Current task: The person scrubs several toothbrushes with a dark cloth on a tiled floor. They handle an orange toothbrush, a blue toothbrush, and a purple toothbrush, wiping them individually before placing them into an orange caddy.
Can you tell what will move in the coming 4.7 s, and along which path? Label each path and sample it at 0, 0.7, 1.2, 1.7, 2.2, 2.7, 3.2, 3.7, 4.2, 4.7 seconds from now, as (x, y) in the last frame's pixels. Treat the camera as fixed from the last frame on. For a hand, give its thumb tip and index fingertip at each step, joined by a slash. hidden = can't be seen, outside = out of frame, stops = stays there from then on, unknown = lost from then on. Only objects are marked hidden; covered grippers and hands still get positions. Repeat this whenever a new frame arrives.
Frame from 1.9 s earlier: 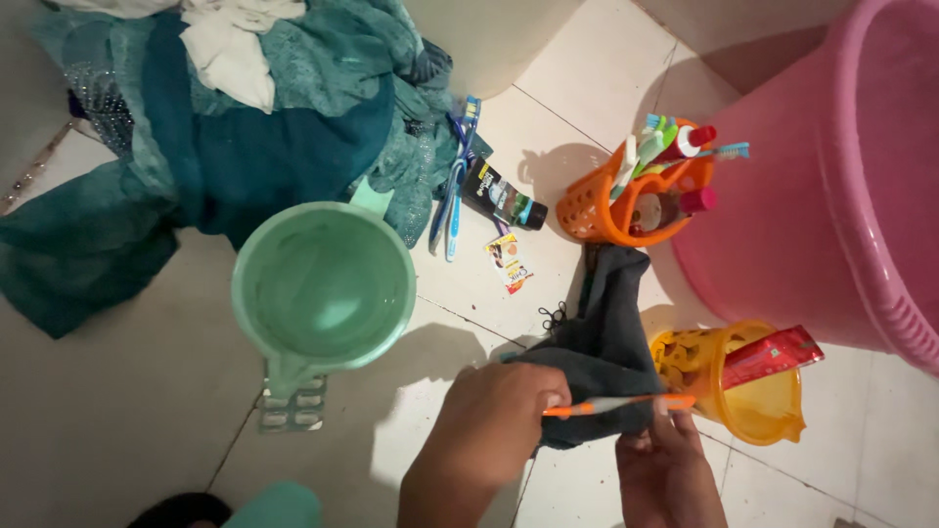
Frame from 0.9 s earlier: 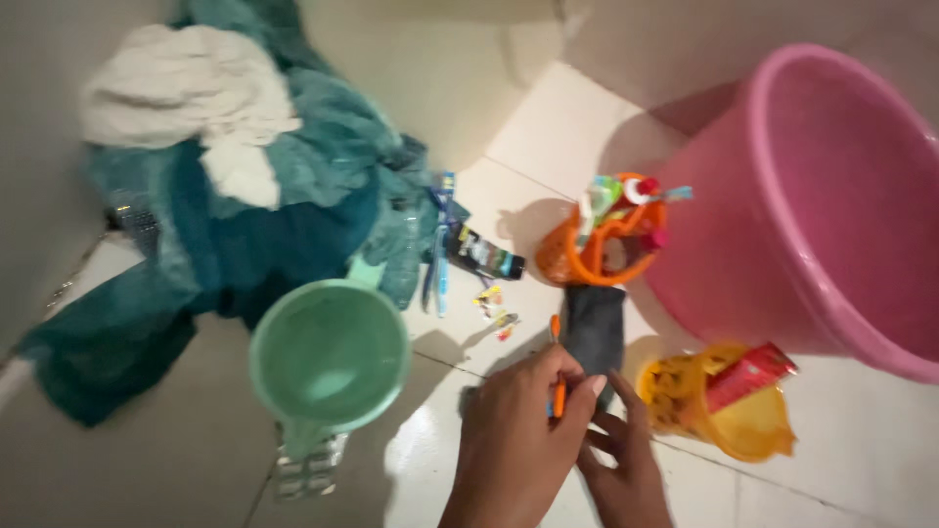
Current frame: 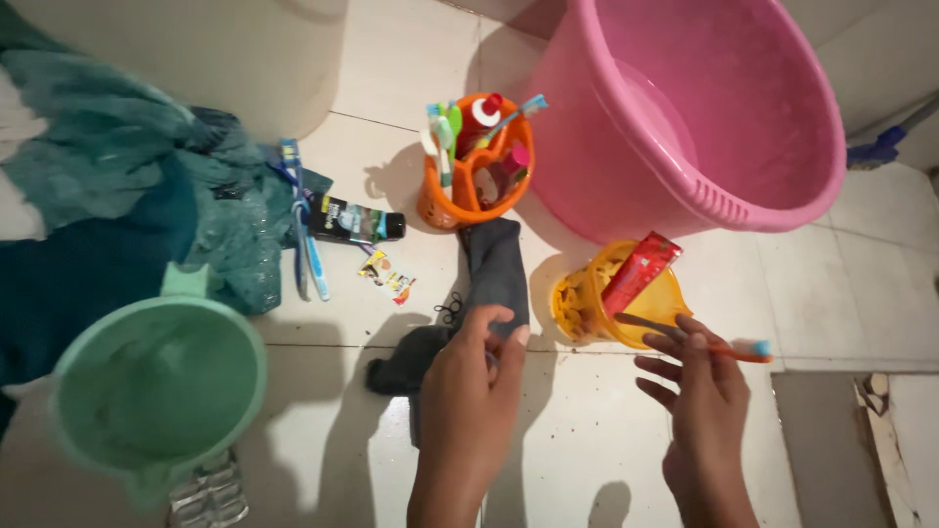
orange toothbrush: (697, 340) (628, 334) stops
dark grey cloth: (484, 301) (484, 301) (452, 322) (446, 329) (434, 341) (440, 329) (459, 311) (471, 318) (466, 337) (491, 313)
dark blue toothbrush: (298, 213) (298, 213) (298, 213) (298, 213) (298, 213) (353, 248) (413, 230) (473, 268) (451, 305) (454, 322)
left hand: (524, 333)/(506, 314) (514, 346)/(490, 304) (416, 341)/(404, 333) (404, 291)/(403, 268) (333, 303)/(312, 291) (369, 329)/(363, 321) (442, 338)/(435, 333) (480, 378)/(473, 363) (417, 309)/(412, 325) (380, 328)/(400, 342)
right hand: (698, 337)/(677, 322) (647, 335)/(657, 312) (440, 434)/(457, 362) (456, 336)/(451, 305) (455, 375)/(460, 348) (467, 352)/(490, 334) (470, 302)/(466, 300) (474, 338)/(489, 328) (516, 344)/(515, 342) (532, 269)/(558, 271)

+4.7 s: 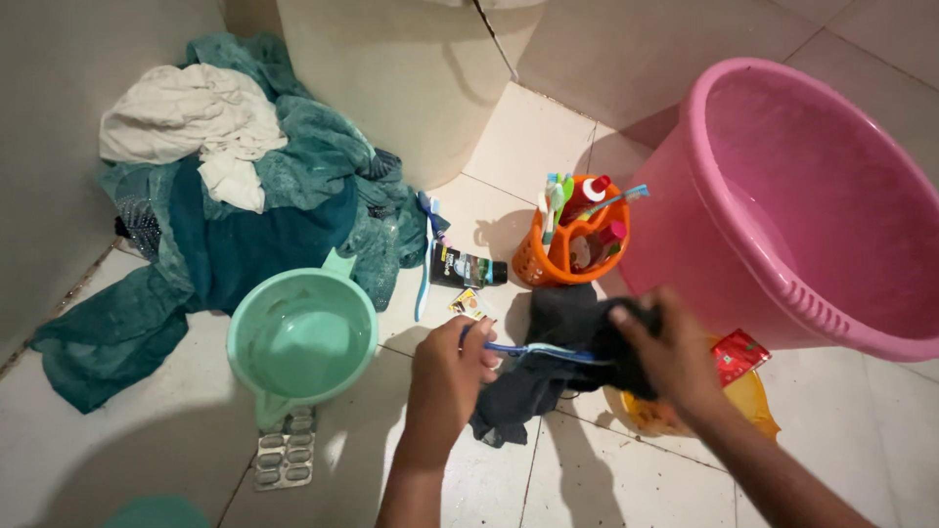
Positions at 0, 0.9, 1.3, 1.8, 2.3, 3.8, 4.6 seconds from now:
dark grey cloth: (569, 352) (562, 354) (539, 354) (549, 346) (566, 350) (565, 364) (547, 362)
dark blue toothbrush: (536, 351) (540, 261) (592, 292) (556, 281) (605, 326) (570, 330) (607, 316)
left hand: (486, 321)/(496, 341) (531, 347)/(548, 346) (561, 368)/(554, 367) (550, 370)/(548, 368) (586, 382)/(576, 396) (544, 383)/(532, 400) (586, 413)/(578, 414)
right hand: (616, 314)/(639, 322) (552, 346)/(552, 331) (566, 334)/(564, 332) (549, 360)/(564, 351) (626, 304)/(616, 313) (592, 411)/(619, 363) (578, 345)/(602, 327)

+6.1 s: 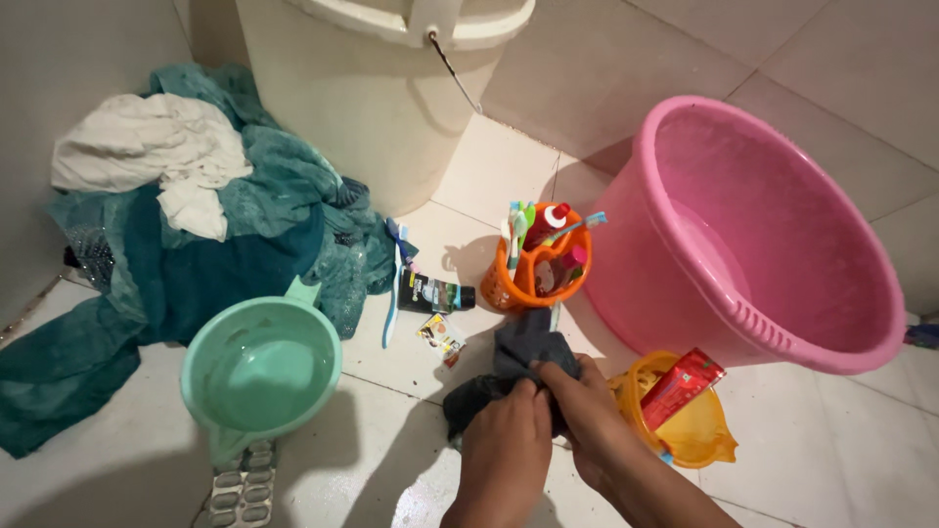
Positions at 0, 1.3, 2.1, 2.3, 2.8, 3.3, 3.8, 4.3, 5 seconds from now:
dark grey cloth: (525, 364) (549, 359) (548, 404) (541, 405) (523, 401) (504, 397) (510, 395) (516, 377) (545, 384)
dark blue toothbrush: hidden (565, 397) (700, 417) (694, 376) (671, 370) stops
light blue and white toothbrush: (395, 289) (395, 289) (395, 289) (395, 289) (395, 289) (398, 301) (426, 325) (521, 308) (582, 408)
purple toothbrush: (405, 252) (405, 252) (405, 252) (405, 252) (405, 252) (405, 252) (405, 284) (463, 313) (463, 313)
left hand: (544, 393)/(535, 412) (604, 377)/(572, 397) (716, 441)/(688, 406) (711, 442)/(690, 409) (472, 351)/(447, 329) (424, 356)/(406, 341) (458, 360)/(436, 348) (487, 400)/(488, 355) (499, 427)/(496, 465)
right hand: (539, 364)/(546, 359) (572, 385)/(557, 392) (589, 406)/(571, 410) (590, 403)/(571, 409) (549, 380)/(541, 380) (507, 377)/(511, 379) (514, 373)/(522, 373) (521, 366)/(527, 324) (590, 338)/(568, 339)

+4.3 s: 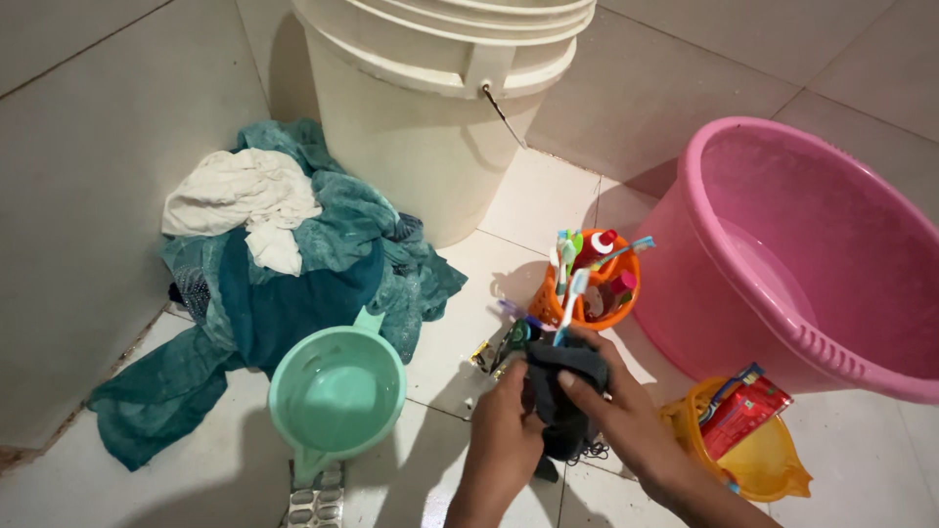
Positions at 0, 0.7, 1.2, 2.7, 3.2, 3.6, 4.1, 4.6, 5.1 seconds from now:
dark grey cloth: (562, 389) (591, 396) (564, 403) (572, 418) (566, 426) (561, 426) (566, 420) (556, 403) (555, 410)
light blue and white toothbrush: (565, 323) (632, 422) (601, 441) (579, 527) outside (584, 519) hidden hidden hidden
left hand: (534, 411)/(534, 368) (546, 439)/(545, 477) (573, 432)/(585, 410) (612, 439)/(612, 424) (623, 452)/(636, 426) (605, 456)/(617, 431) (616, 437)/(626, 417) (595, 416)/(598, 407) (591, 429)/(605, 428)
right hand: (567, 378)/(571, 337) (635, 351)/(613, 353) (594, 368)/(602, 331) (617, 393)/(630, 419) (611, 389)/(632, 436) (600, 391)/(623, 439) (610, 373)/(622, 410) (588, 367)/(625, 397) (588, 379)/(619, 407)

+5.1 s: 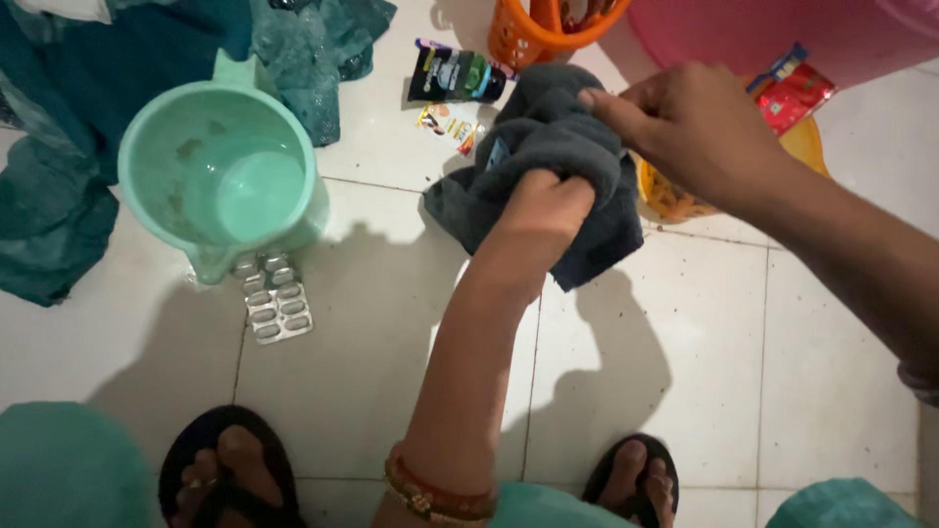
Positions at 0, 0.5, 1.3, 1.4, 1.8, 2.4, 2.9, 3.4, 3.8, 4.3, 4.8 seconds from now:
dark grey cloth: (543, 161) (552, 153) (534, 165) (541, 165) (549, 178) (558, 180) (560, 173) (512, 159) (478, 152) (435, 145) (424, 159)
light blue and white toothbrush: hidden (639, 127) (649, 145) (636, 162) (641, 183) (568, 270) (698, 143) (733, 106) (712, 87) (634, 41) (526, 47)
left hand: (594, 177)/(612, 175) (610, 171)/(618, 169) (550, 203)/(574, 198) (552, 204)/(576, 199) (563, 209)/(586, 203) (589, 200)/(612, 187) (568, 184)/(593, 169) (521, 171)/(537, 160) (472, 156)/(481, 148) (383, 150)/(391, 119) (374, 158)/(386, 134)
right hand: (590, 106)/(632, 144) (614, 79)/(656, 146) (706, 49)/(722, 128) (675, 67)/(690, 155) (674, 86)/(697, 178) (623, 136)/(650, 191) (786, 30)/(781, 114) outside/(892, 71) outside/(885, 20) outside/(790, 20) (645, 90)/(624, 89)

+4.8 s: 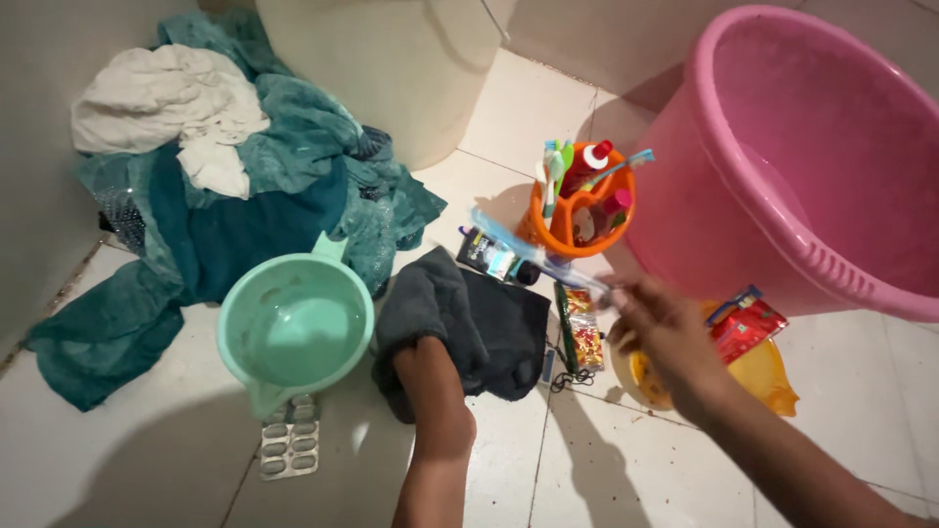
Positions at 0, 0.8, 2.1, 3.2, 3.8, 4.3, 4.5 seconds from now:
light blue and white toothbrush: (540, 260) (541, 310) (499, 294) (577, 280) (554, 312) (558, 294) (558, 291)
left hand: (422, 321)/(432, 303) (430, 324)/(434, 302) (498, 351)/(494, 315) (437, 342)/(454, 333) (431, 328)/(436, 332) (429, 333)/(437, 337) (431, 328)/(437, 322)
right hand: (621, 300)/(608, 296) (589, 359)/(595, 356) (534, 358)/(532, 386) (612, 363)/(608, 340) (608, 347)/(594, 330) (618, 339)/(602, 311) (626, 338)/(613, 313)

